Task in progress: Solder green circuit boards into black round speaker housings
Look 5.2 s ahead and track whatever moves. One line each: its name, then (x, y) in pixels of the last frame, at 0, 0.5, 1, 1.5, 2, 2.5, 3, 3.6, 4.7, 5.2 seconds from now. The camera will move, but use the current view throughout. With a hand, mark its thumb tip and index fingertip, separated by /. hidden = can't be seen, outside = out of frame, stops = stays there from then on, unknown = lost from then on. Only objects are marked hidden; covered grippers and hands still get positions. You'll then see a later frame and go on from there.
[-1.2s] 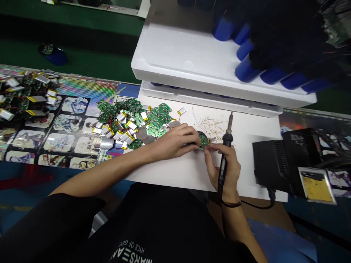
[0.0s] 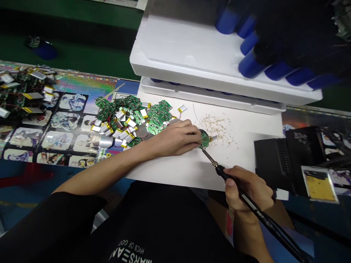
black soldering iron: (241, 194) (241, 194) (242, 194) (255, 182) (268, 170) (242, 148) (240, 147) (244, 152) (240, 152) (246, 153)
round black and blue speaker housing: (201, 137) (201, 137) (200, 137) (201, 137) (200, 138) (200, 156) (199, 157) (170, 106) (60, 13) (60, 13)
green circuit board: (205, 139) (204, 139) (204, 139) (204, 139) (204, 140) (205, 158) (204, 160) (165, 101) (80, 15) (80, 15)
round black and blue speaker housing: (252, 63) (252, 63) (252, 63) (252, 63) (252, 63) (252, 63) (252, 63) (252, 63) (252, 63) (225, 115)
left hand: (200, 144)/(198, 145) (199, 144)/(198, 146) (199, 144)/(198, 146) (199, 143)/(197, 146) (199, 147)/(197, 145) (195, 165)/(197, 163) (194, 168)/(197, 164) (154, 125)/(150, 113) (232, 67)/(242, 47) (222, 127)/(222, 116)

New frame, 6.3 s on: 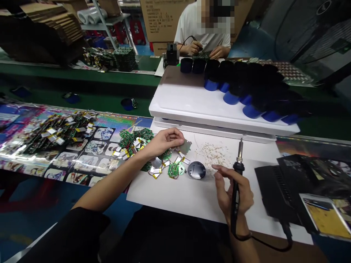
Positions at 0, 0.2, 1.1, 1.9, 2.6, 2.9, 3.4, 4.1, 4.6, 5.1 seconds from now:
black soldering iron: (237, 184) (220, 172) (215, 166) (246, 179) (213, 179) (222, 177) (216, 170) (218, 169) (215, 169) (246, 180)
green circuit board: (185, 147) (187, 154) (196, 154) (224, 165) (195, 169) (196, 169) (194, 170) (194, 169) (194, 169) (198, 168)
left hand: (187, 142)/(182, 141) (189, 148)/(187, 147) (194, 152)/(189, 154) (197, 178)/(200, 165) (197, 164)/(194, 165) (198, 165)/(195, 165) (198, 165)/(197, 165) (197, 165)/(197, 164) (196, 165)/(195, 164) (193, 167)/(193, 171)
right hand: (215, 174)/(223, 169) (194, 168)/(206, 160) (190, 164)/(200, 155) (217, 176)/(231, 165) (199, 176)/(198, 168) (203, 173)/(206, 167) (200, 167)/(203, 161) (199, 165)/(207, 157) (199, 168)/(203, 158) (241, 175)/(246, 161)

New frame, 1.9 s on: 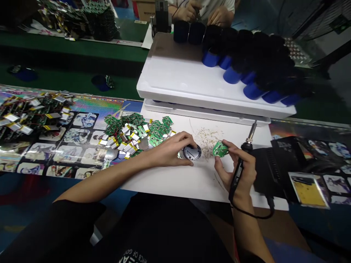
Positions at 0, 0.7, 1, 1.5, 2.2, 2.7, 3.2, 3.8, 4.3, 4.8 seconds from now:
black soldering iron: (242, 162) (210, 164) (219, 161) (213, 155) (215, 154) (212, 154) (245, 164) (242, 175) (234, 174) (232, 175)
green circuit board: (220, 149) (191, 155) (192, 155) (190, 155) (190, 155) (190, 155) (194, 153) stops
left hand: (193, 164)/(196, 150) (193, 150)/(190, 151) (194, 151)/(191, 151) (194, 151)/(193, 150) (193, 151)/(193, 150) (192, 150)/(191, 150) (189, 153)/(189, 157) stops
right hand: (212, 160)/(228, 150) (195, 161)/(194, 154) (199, 158)/(203, 152) (196, 152)/(200, 146) (196, 151)/(205, 142) (195, 153)/(200, 144) (240, 159)/(246, 145) (230, 167)/(230, 165) (218, 167)/(221, 167) (216, 168)/(218, 168)

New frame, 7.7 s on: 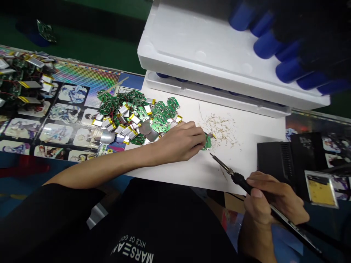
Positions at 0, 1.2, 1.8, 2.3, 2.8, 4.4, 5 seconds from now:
black soldering iron: (258, 199) (239, 198) (239, 197) (277, 183) (264, 167) (237, 161) (246, 160)
round black and blue speaker housing: (203, 140) (203, 140) (203, 140) (203, 140) (201, 139) (114, 43) (82, 4)
green circuit board: (207, 142) (208, 142) (208, 142) (208, 142) (206, 142) (112, 28) (102, 9)
left hand: (204, 144)/(200, 146) (203, 144)/(200, 145) (204, 144)/(201, 145) (202, 144)/(201, 146) (202, 147)/(200, 146) (122, 53)/(113, 45) (233, 16)/outside
right hand: (249, 184)/(249, 182) (226, 182)/(224, 182) (227, 180)/(224, 182) (280, 176)/(271, 173) (257, 156)/(261, 153) (234, 158)/(235, 154) (240, 154)/(245, 151)

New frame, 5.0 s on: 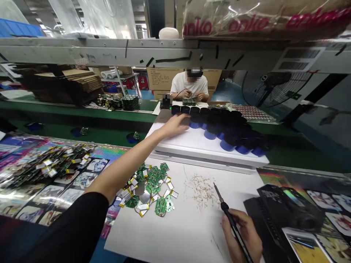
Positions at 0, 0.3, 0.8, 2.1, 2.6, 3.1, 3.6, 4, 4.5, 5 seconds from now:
black soldering iron: (231, 222) (234, 224) hidden (201, 209) (226, 210) (199, 211) (198, 212) (202, 202) (200, 201) (210, 205)
round black and blue speaker housing: (195, 119) (188, 121) (186, 210) (181, 207) (184, 209) (182, 198) stops
green circuit board: hidden hidden hidden (183, 194) (208, 201) (184, 201) (180, 205) (179, 203) (178, 203) (182, 202)
left hand: (187, 128)/(189, 118) (193, 128)/(191, 123) (181, 223)/(186, 210) (181, 201)/(174, 194) (178, 225)/(189, 212) (178, 201)/(178, 203) (182, 198)/(181, 200) (182, 201)/(182, 202) (183, 200)/(181, 201) (180, 201)/(179, 204)

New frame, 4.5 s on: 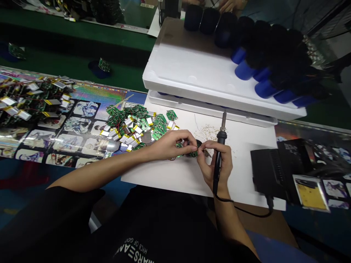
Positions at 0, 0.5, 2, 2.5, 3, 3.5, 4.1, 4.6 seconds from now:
black soldering iron: (219, 151) (229, 155) (238, 171) (238, 172) (250, 170) (230, 158) (220, 156) (250, 169)
green circuit board: (192, 152) (196, 151) (197, 150) stops
left hand: (198, 150)/(195, 150) (194, 150)/(193, 152) (189, 151)/(190, 155) (189, 151)/(190, 154) (189, 151)/(189, 155) (190, 151)/(190, 155) (196, 154)/(195, 155) (195, 152)/(193, 154)
right hand: (199, 151)/(207, 147) (209, 156)/(215, 151) (226, 167)/(224, 163) (225, 169)/(223, 165) (241, 166)/(240, 162) (214, 158)/(220, 147) (200, 158)/(208, 146) (242, 174)/(249, 160)

